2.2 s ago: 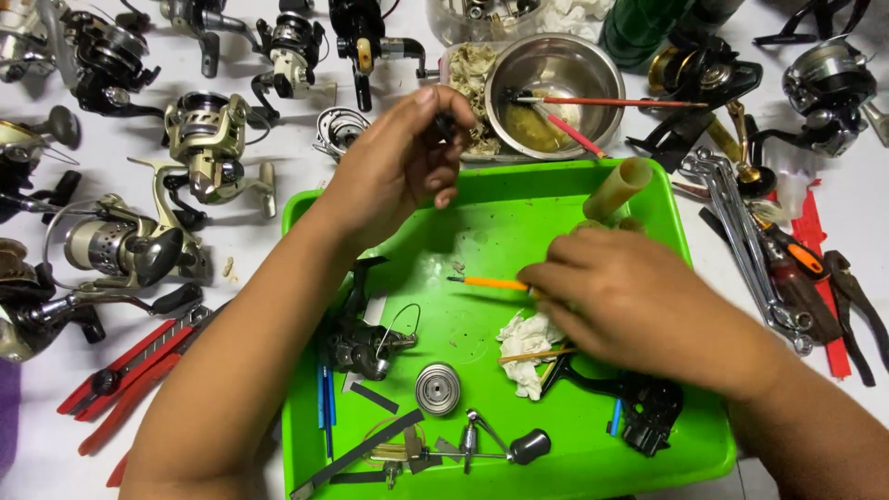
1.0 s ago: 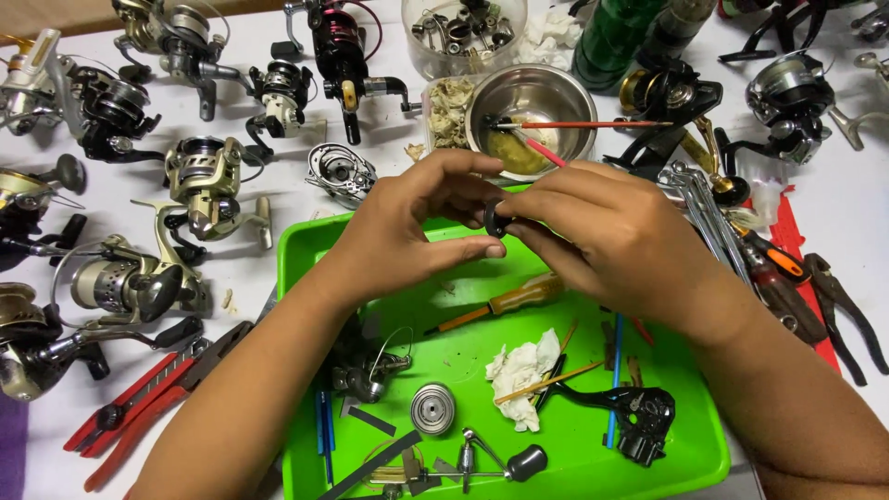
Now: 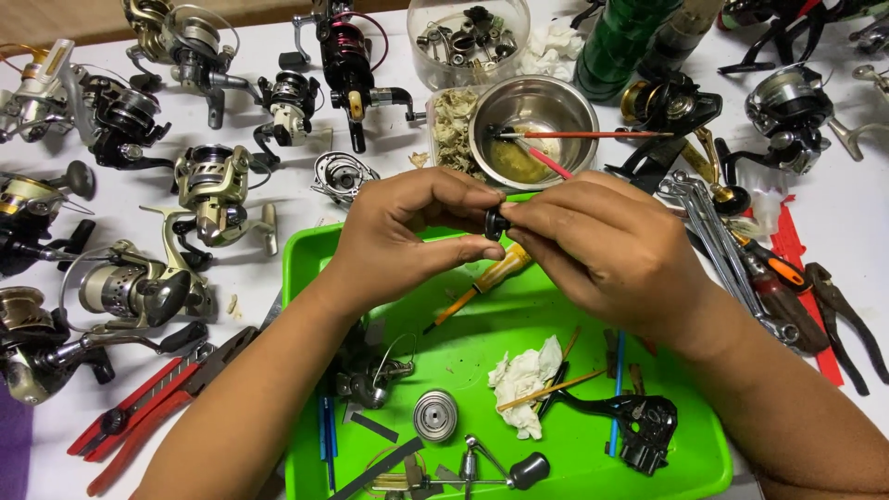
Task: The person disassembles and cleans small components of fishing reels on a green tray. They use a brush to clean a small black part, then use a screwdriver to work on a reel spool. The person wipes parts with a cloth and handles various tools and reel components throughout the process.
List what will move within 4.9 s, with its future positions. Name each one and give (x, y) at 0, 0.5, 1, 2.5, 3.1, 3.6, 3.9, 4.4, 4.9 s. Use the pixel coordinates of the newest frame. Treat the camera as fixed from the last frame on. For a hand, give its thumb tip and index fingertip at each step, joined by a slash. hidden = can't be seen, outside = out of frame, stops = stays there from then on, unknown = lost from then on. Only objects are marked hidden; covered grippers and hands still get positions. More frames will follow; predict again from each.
small black drag knob: (495, 224) (494, 237) (495, 236) (486, 204) (504, 229) (497, 256) (509, 243) (514, 232) (522, 346)
left hand: (493, 252)/(493, 204) (490, 268)/(487, 221) (489, 264)/(489, 222) (495, 225)/(491, 190) (447, 174)/(472, 134) (436, 170)/(432, 86) (468, 199)/(492, 157) (499, 259)/(516, 203) (444, 191)/(467, 123)
right hand: (512, 233)/(508, 212) (512, 246)/(508, 226) (507, 242)/(514, 228) (510, 235)/(497, 199) (509, 256)/(498, 210) (495, 282)/(484, 246) (499, 270)/(487, 236) (516, 249)/(496, 213) (511, 348)/(478, 332)

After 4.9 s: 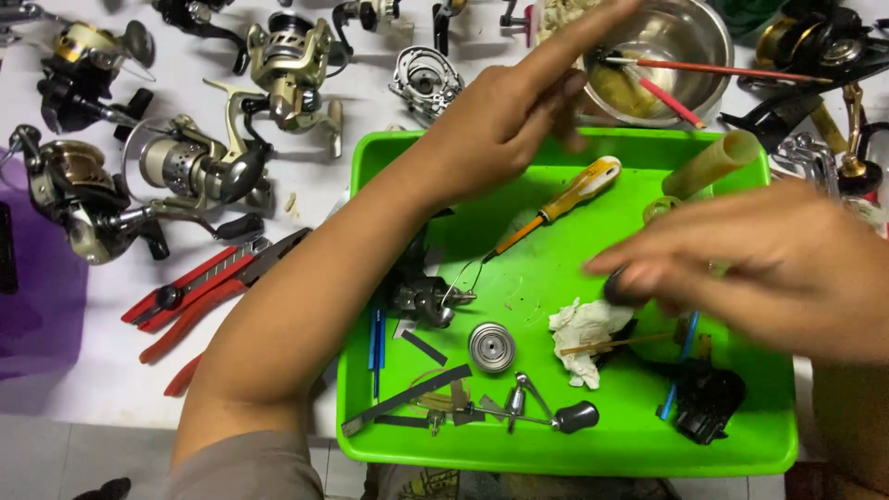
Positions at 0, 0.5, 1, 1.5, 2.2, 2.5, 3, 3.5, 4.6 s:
small black drag knob: (625, 287) (498, 358) (409, 408) stops
yellow-handled screwdriver: (547, 215) (547, 215) (547, 215) (547, 215) (547, 215) (547, 215) (546, 220) outside (795, 285)
silver reel spool: (490, 347) (490, 347) (490, 347) (487, 354) (618, 148) (571, 51) outside outside (534, 17)
left hand: (566, 98)/(624, 9) (585, 132)/(635, 116) (603, 122)/(638, 97) (599, 111)/(638, 81) (617, 164)/(655, 86) (568, 54)/(595, 9) outside outside (536, 11)/outside
right hand: (633, 284)/(590, 262) (429, 412)/(456, 420) (493, 358)/(517, 344) (495, 366)/(496, 344) (605, 159)/(641, 111) (613, 174)/(686, 82) (582, 208)/(583, 213) outside outside

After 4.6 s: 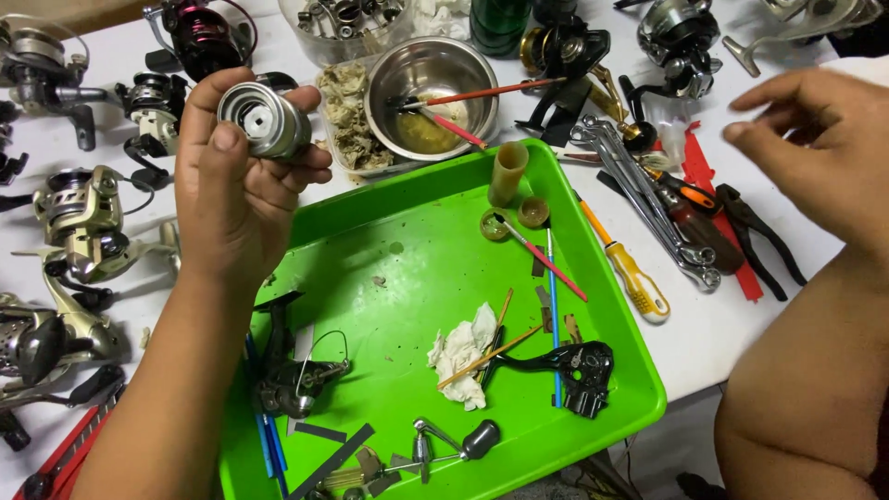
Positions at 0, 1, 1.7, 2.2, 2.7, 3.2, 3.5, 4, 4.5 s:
silver reel spool: (264, 122) (282, 132) (275, 127) (270, 127) (130, 100) (128, 113) (128, 115) (127, 116) (235, 127)
left hand: (234, 131)/(244, 86) (255, 143)/(280, 95) (249, 136)/(274, 91) (241, 134)/(267, 91) (55, 121)/(106, 55) (49, 128)/(110, 65) (52, 130)/(115, 67) (55, 127)/(118, 68) (160, 109)/(246, 85)
right hand: (728, 124)/(735, 102) (674, 125)/(665, 107) (813, 59)/(793, 22) (623, 202)/(604, 190) (723, 71)/(727, 48) (747, 72)/(749, 54) (724, 84)/(735, 61) (704, 172)/(702, 163) (690, 189)/(672, 180)

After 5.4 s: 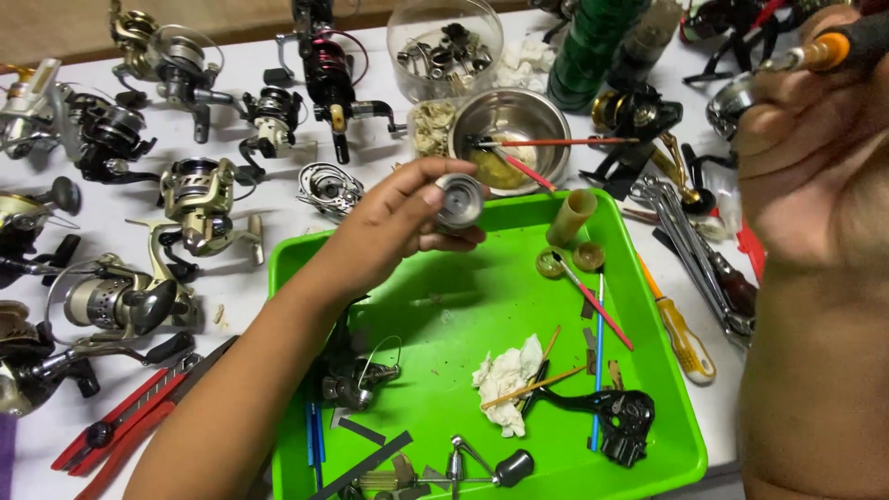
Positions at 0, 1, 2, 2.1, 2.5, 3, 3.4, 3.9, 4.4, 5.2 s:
silver reel spool: (456, 201) (472, 243) (473, 257) (474, 257) (477, 264) stops
black and orange screwdriver: (843, 46) (605, 246) (586, 249) (587, 251) (583, 251) (580, 234) (577, 219) (586, 248) (580, 237) (577, 216)
left hand: (441, 195)/(471, 174) (472, 280)/(490, 216) (499, 301)/(500, 236) (501, 301)/(500, 238) (503, 299)/(493, 253) (506, 293)/(474, 262) (505, 296)/(471, 262) (506, 298)/(487, 254) (507, 289)/(483, 258) (506, 288)/(482, 257)
right hand: (882, 65)/(844, 21) (587, 260)/(628, 225) (564, 261)/(609, 231) (564, 262)/(608, 233) (559, 264)/(603, 231) (560, 248)/(596, 213) (567, 229)/(586, 200) (563, 261)/(602, 228) (555, 250)/(590, 214) (569, 223)/(583, 198)

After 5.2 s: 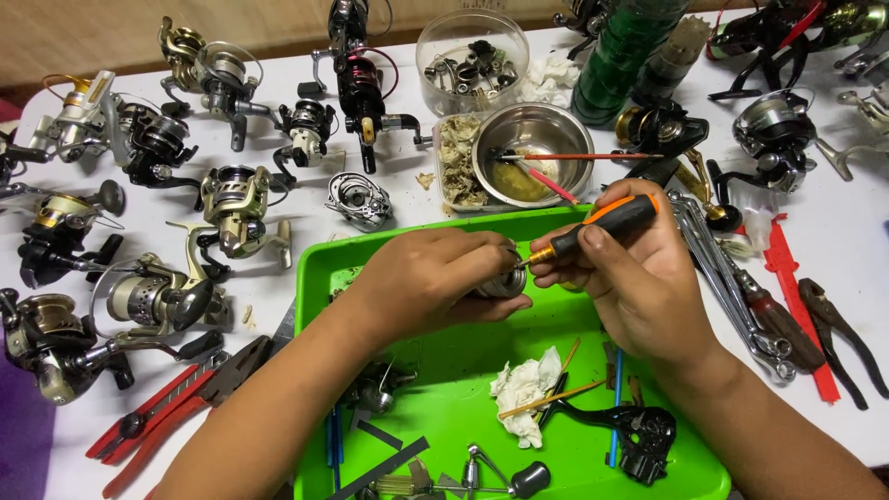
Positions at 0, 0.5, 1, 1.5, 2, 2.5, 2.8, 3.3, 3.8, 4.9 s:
silver reel spool: (503, 275) (502, 271) (501, 272) (504, 271) (495, 260) (487, 270) (477, 290) (477, 288) (476, 289) (467, 271)
black and orange screwdriver: (597, 229) (592, 223) (598, 227) (596, 225) (610, 224) (641, 225) (590, 247) (761, 247) (697, 307) hidden
left hand: (525, 298)/(502, 266) (523, 300)/(504, 264) (522, 305)/(503, 262) (526, 314)/(516, 267) (515, 296)/(519, 256) (499, 311)/(511, 249) (483, 325)/(497, 278) (478, 326)/(491, 275) (478, 323)/(490, 275) (471, 301)/(488, 258)
right hand: (589, 236)/(603, 212) (592, 226)/(593, 211) (598, 229)/(604, 210) (601, 227)/(597, 208) (611, 227)/(623, 203) (616, 233)/(632, 200) (570, 269)/(564, 235) (731, 252)/(755, 197) (699, 313)/(703, 281) (523, 294)/(515, 282)

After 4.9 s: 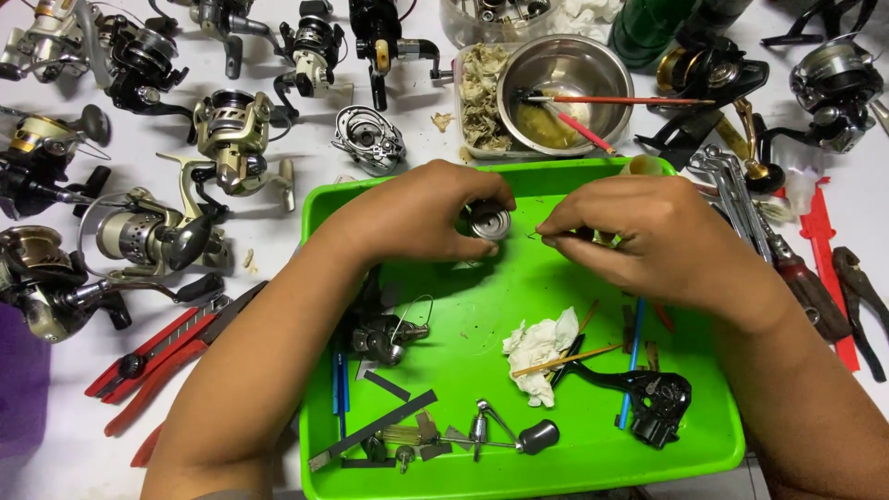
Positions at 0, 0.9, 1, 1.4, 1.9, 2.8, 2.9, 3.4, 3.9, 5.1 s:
silver reel spool: (488, 221) (451, 239) (448, 242) (444, 246) (439, 251) (439, 251) (439, 251) (439, 251) (439, 251) hidden
thin wire retaining clip: (536, 236) (561, 227) (555, 233) (535, 227) (520, 179) (510, 196) (505, 187) (438, 101) (433, 93) (523, 198)
crumpled white tissue: (540, 354) (540, 354) (540, 354) (540, 354) (540, 354) (527, 319) (525, 338) (543, 350) stops
stained scrap of wiping cloth: hidden hidden hidden hidden hidden hidden hidden (478, 83) (486, 46) (518, 238)
left hand: (489, 254)/(509, 209) (440, 257)/(439, 234) (436, 260)/(441, 228) (528, 238)/(528, 226) (517, 180)/(508, 189) (503, 195)/(487, 210) (499, 187)/(484, 202) (429, 93)/(419, 121) (425, 91)/(416, 120) (518, 200)/(504, 216)
right hand: (550, 248)/(543, 233) (573, 236)/(571, 226) (565, 242)/(566, 233) (540, 234)/(540, 229) (553, 297)/(535, 271) (544, 339)/(531, 336) (546, 368)/(532, 367) (473, 54)/(510, 43) outside/(500, 1) (538, 206)/(537, 176)

